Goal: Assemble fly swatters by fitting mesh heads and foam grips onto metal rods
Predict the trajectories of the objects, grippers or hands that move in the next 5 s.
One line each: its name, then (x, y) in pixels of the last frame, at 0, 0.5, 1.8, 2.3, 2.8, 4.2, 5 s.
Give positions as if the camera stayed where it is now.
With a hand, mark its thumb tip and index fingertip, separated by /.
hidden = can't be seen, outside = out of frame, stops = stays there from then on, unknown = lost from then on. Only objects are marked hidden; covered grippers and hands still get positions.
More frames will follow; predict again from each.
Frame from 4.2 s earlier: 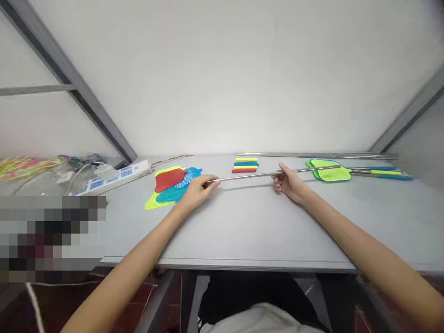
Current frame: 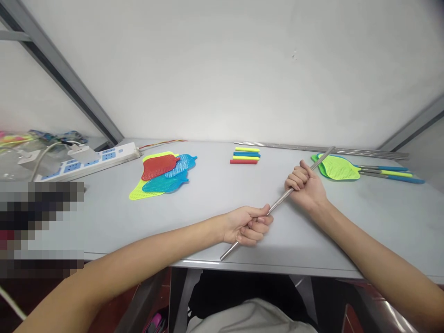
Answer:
silver metal rod: (279, 202) (279, 202) (278, 205) (276, 206) (276, 206) (276, 205) (273, 209)
left hand: (269, 207)/(259, 220) (268, 208)/(258, 221) (269, 209)/(259, 223) (269, 209)/(258, 223) (269, 209)/(258, 223) (269, 206)/(261, 225) (270, 207)/(270, 223)
right hand: (302, 163)/(309, 179) (302, 163)/(309, 180) (299, 166)/(305, 185) (296, 168)/(302, 186) unknown

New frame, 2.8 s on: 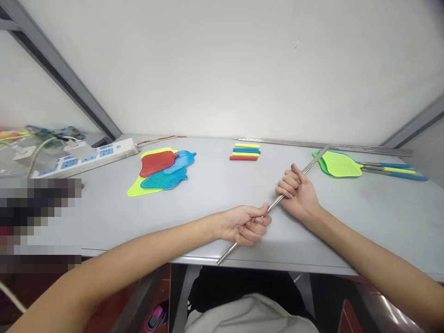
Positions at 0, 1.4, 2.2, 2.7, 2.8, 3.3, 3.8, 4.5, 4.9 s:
left hand: (268, 206)/(257, 220) (268, 204)/(259, 222) (269, 205)/(269, 220) (271, 202)/(271, 222) (272, 202)/(273, 223) (274, 202)/(274, 225) (276, 204)/(275, 226) stops

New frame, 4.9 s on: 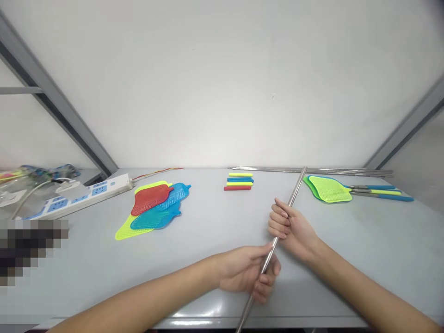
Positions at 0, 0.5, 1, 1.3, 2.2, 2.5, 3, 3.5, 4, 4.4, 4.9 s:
silver metal rod: (275, 243) (277, 224) (269, 202) (262, 195) (268, 206) (268, 208) (267, 209) (266, 214) (266, 215) (264, 214) (269, 205)
left hand: (272, 242)/(279, 273) (263, 237)/(264, 262) (250, 217)/(244, 238) (250, 221)/(244, 243) (255, 227)/(246, 252) (252, 227)/(247, 251) (247, 220)/(249, 247) (242, 220)/(256, 251) (240, 219)/(256, 251) (248, 219)/(258, 254) (251, 222)/(259, 243)
right hand: (277, 201)/(287, 217) (284, 189)/(293, 203) (285, 163)/(289, 170) (267, 158)/(275, 166) (277, 173)/(282, 185) (278, 174)/(282, 187) (277, 176)/(281, 189) (274, 184)/(276, 198) (276, 185)/(277, 200) (269, 182)/(272, 195) (277, 169)/(283, 180)

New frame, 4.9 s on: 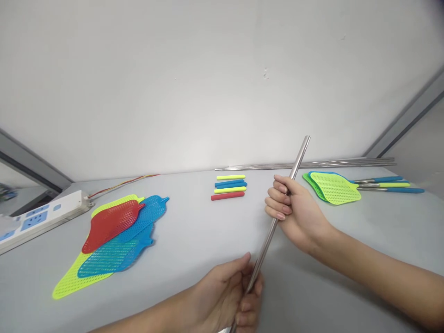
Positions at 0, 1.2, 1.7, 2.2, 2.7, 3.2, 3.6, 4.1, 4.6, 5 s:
silver metal rod: (271, 232) (287, 205) (286, 205) (284, 208) (283, 211) (282, 214) (284, 214) (285, 218) (284, 220) (282, 225)
left hand: (248, 253)/(261, 293) (251, 263)/(258, 293) (251, 261)/(257, 290) (249, 256)/(259, 287) (254, 259)/(261, 291) (257, 266)/(258, 299) (260, 276)/(259, 310) (259, 279)/(259, 320) (257, 279)/(255, 319) (257, 280)/(254, 319)
right hand: (278, 179)/(287, 193) (298, 156)/(311, 169) (296, 157)/(310, 170) (292, 160)/(306, 173) (290, 164)/(302, 175) (289, 167)/(299, 182) (291, 167)/(298, 184) (295, 167)/(299, 188) (298, 167)/(299, 191) (292, 175)/(297, 197)

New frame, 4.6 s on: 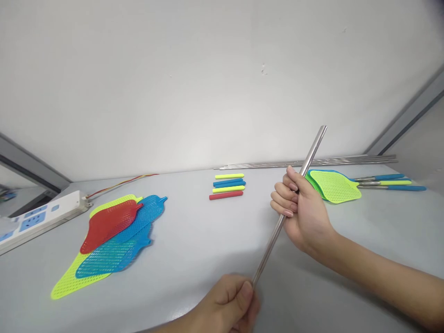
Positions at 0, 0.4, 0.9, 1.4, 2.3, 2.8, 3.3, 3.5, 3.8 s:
silver metal rod: (281, 220) (279, 226) (280, 227) (279, 231) (273, 230) (283, 211) (291, 201) (289, 202) (287, 206)
left hand: (254, 280)/(251, 320) (253, 282)/(250, 320) (251, 280)/(249, 321) (253, 281)/(250, 319) (252, 272)/(253, 310) (249, 263)/(261, 298) (250, 265)/(255, 298) (249, 263)/(254, 296) (249, 261)/(252, 289)
right hand: (295, 166)/(296, 191) (290, 175)/(295, 196) (290, 176)/(295, 198) (290, 180)/(294, 203) (281, 178)/(287, 198) (291, 164)/(302, 181) (298, 153)/(310, 168) (297, 153)/(309, 166) (292, 158)/(305, 172)

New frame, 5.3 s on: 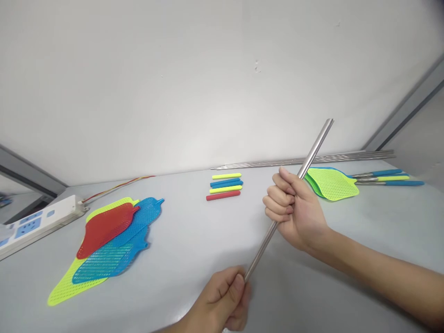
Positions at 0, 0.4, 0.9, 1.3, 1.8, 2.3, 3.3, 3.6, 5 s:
silver metal rod: (277, 220) (277, 221) (279, 222) (276, 225) (274, 227) (269, 228) (272, 240) (278, 242) (266, 239)
left hand: (245, 275)/(240, 305) (247, 275)/(244, 307) (246, 272)/(237, 301) (247, 273)/(236, 303) (246, 273)/(236, 301) (246, 272)/(245, 305) (255, 282)/(255, 320) (259, 291)/outside (248, 266)/(258, 277)
right hand: (285, 169)/(293, 194) (284, 171)/(292, 198) (284, 174)/(292, 200) (279, 180)/(289, 206) (277, 182)/(288, 206) (269, 179)/(280, 198) (285, 158)/(289, 164) (306, 141)/(313, 145) (294, 163)/(301, 176)

